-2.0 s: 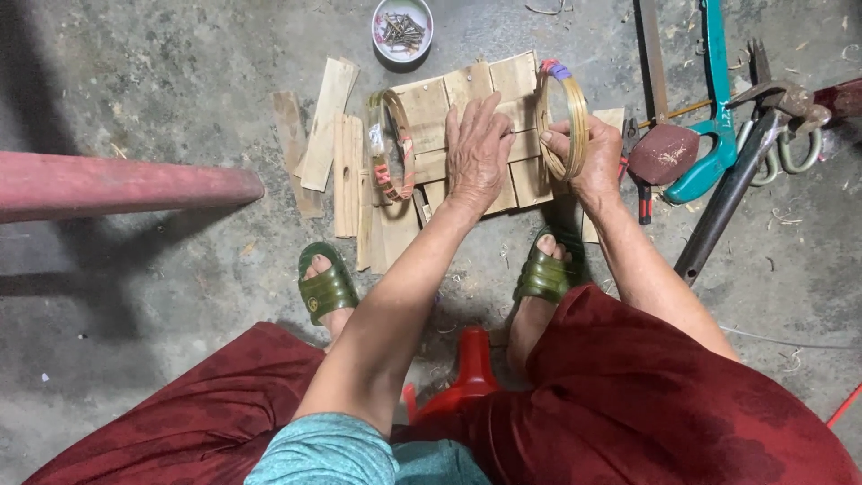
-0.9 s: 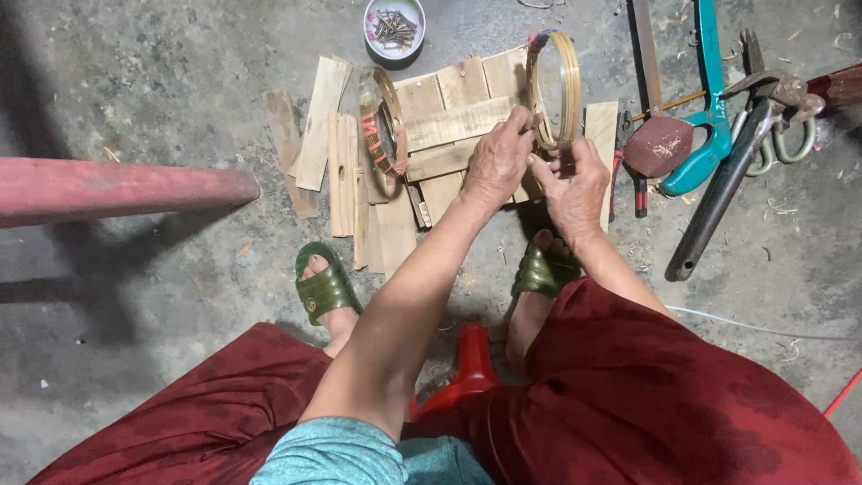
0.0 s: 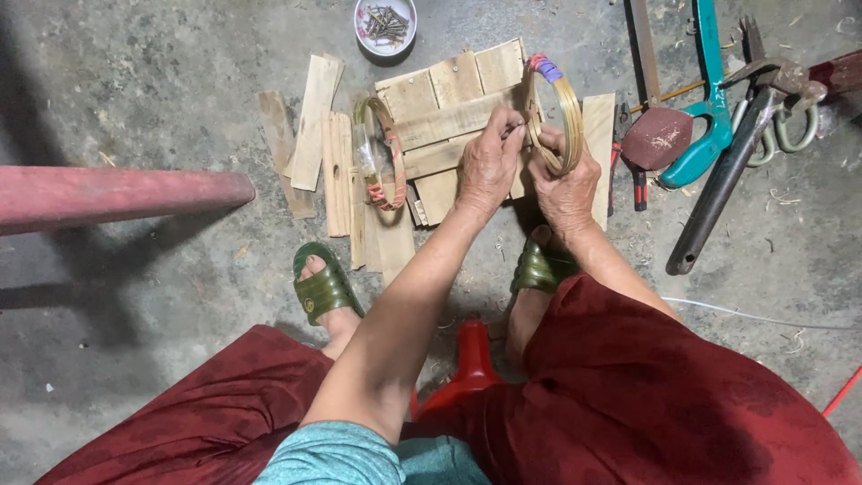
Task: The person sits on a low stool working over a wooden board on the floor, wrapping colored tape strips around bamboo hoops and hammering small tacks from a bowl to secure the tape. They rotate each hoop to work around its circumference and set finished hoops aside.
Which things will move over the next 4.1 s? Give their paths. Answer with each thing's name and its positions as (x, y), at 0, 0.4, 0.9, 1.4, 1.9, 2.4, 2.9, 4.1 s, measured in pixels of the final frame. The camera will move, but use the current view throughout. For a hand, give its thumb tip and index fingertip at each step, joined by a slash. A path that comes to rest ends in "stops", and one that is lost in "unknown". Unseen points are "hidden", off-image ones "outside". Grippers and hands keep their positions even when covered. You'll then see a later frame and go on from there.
claw hammer with black handle: (738, 148) (738, 148) (738, 148) (738, 148) (738, 148) (738, 148) (738, 148) (767, 140)
left hand: (520, 131)/(519, 124) (516, 130)/(519, 124) (523, 128)/(525, 123) (527, 132)/(527, 129) (530, 134)/(525, 137) (529, 134)/(521, 137) (528, 133)/(522, 136) (521, 134)/(514, 142)
right hand: (533, 149)/(540, 140) (530, 148)/(536, 142) (529, 149)/(534, 143) (526, 150)/(528, 141) (525, 150)/(528, 140) (521, 154)/(527, 142) (570, 184)/(603, 154) (735, 168)/(742, 177)

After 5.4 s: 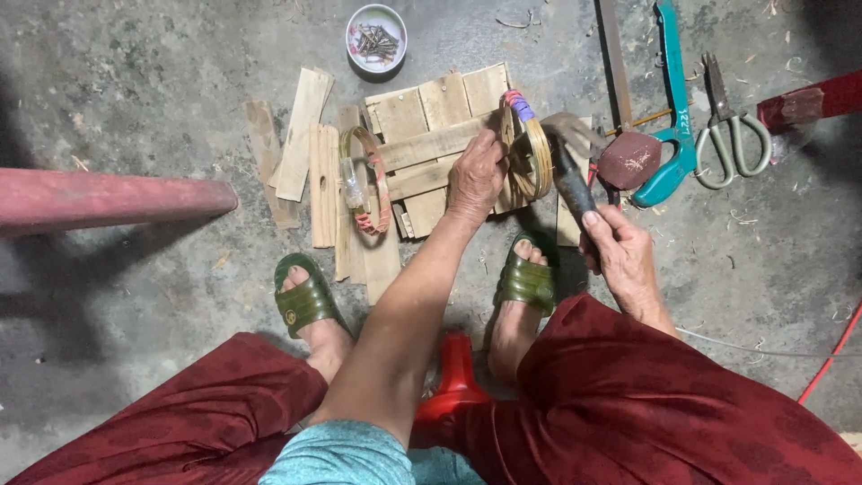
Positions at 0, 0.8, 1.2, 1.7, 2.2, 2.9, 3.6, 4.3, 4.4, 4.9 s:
claw hammer with black handle: (575, 189) (578, 185) (573, 188) (579, 186) (579, 190) (637, 189) (585, 191) (693, 191) (693, 191) (696, 181)
left hand: (495, 154)/(501, 158) (512, 153)/(509, 153) (506, 151)/(500, 160) (499, 151)/(497, 163) (506, 154)/(500, 163) (516, 153)/(508, 154) (503, 150)/(504, 156) (506, 154)/(504, 152) stops
right hand: (594, 217)/(580, 217) (594, 213)/(582, 212) (590, 216)/(578, 216) (594, 216)/(582, 215) (589, 216)/(581, 221) (620, 219)/(613, 225) (581, 222)/(577, 214) (670, 222)/(692, 215) (668, 220)/(685, 217) (544, 152)/(535, 148)

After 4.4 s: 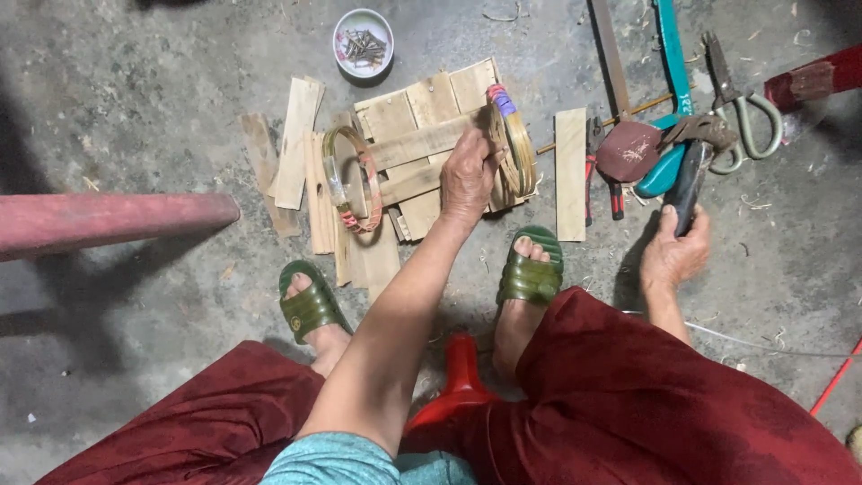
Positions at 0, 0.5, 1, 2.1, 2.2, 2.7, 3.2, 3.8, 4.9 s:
claw hammer with black handle: (687, 182) (670, 177) (670, 177) (670, 177) (670, 177) (670, 177) (682, 179) (542, 209) (573, 184)
right hand: (670, 211)/(687, 207) (537, 148)/(528, 144) (505, 151)/(511, 140) (514, 145)/(506, 142) (515, 145)/(509, 150) (650, 174)/(679, 151) (672, 188)/(694, 179) (578, 198)/(569, 190) (581, 189)/(572, 194)

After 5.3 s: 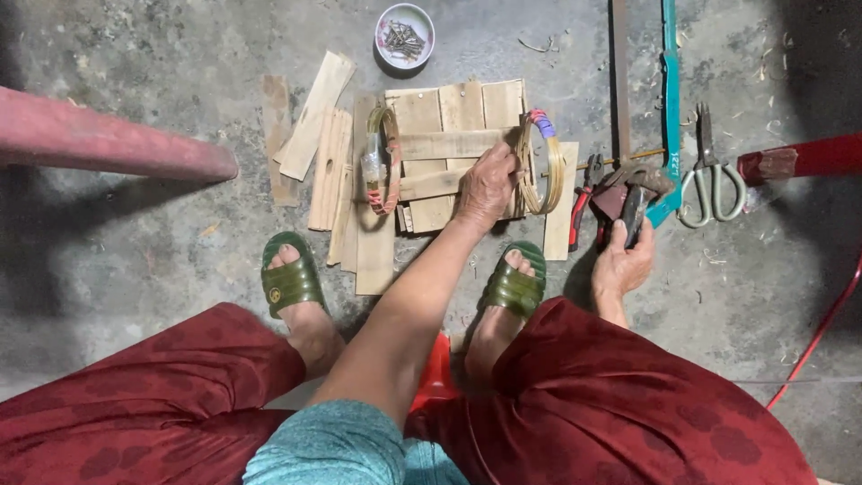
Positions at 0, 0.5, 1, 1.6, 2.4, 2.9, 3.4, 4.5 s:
wooden slat frame with two bamboo hoops: (455, 162) (456, 160) (463, 144) (462, 149) (442, 149) (445, 139) (477, 73) (510, 200)
left hand: (528, 169)/(514, 176) (518, 170)/(519, 170) (510, 174)/(519, 162) (505, 190)/(507, 173) (490, 192)/(491, 195) (504, 186)/(498, 185) (541, 184)/(532, 177) (433, 244)/(431, 228)
right hand: (616, 220)/(639, 215) (563, 167)/(574, 157) (522, 137)/(529, 111) (527, 162)/(537, 131) (522, 172)/(536, 139) (525, 174)/(540, 138) (611, 183)/(619, 133) (654, 135)/(601, 109)

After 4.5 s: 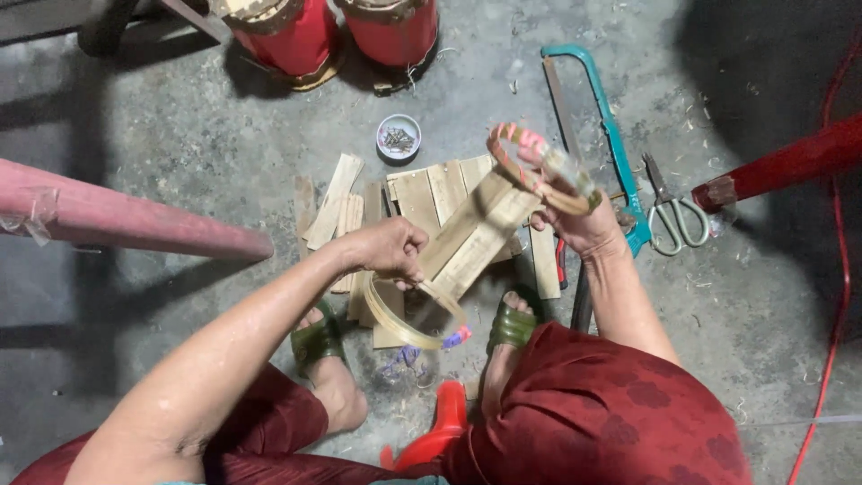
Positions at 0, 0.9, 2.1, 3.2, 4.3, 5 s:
wooden slat frame with two bamboo hoops: (474, 236) (451, 221) (440, 226) (440, 225) stops
left hand: (417, 280)/(414, 267) (378, 231)/(380, 228) (390, 236)/(380, 224) (395, 228)/(383, 219) (309, 117)/(305, 108) (382, 149)/(378, 137)
right hand: (570, 171)/(532, 160) (502, 199)/(502, 193) (482, 213)/(485, 203) (494, 219)/(498, 210) stops

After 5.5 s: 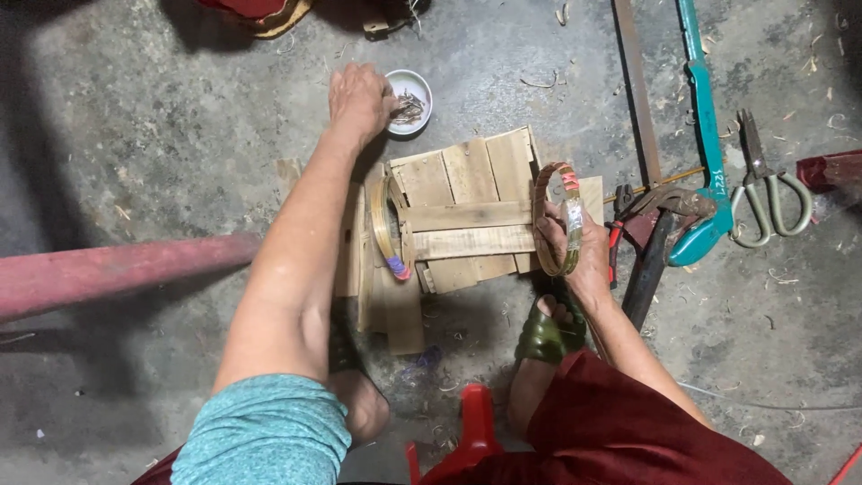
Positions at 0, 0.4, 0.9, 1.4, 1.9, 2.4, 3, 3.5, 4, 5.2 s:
left hand: (394, 105)/(386, 105) (392, 99)/(391, 94) (389, 104)/(399, 85) (389, 123)/(394, 117) (392, 113)/(392, 112) (391, 110)/(391, 111) (391, 107)/(387, 100) (385, 100)/(384, 101) (461, 234)/(477, 236) (540, 190)/(540, 189)

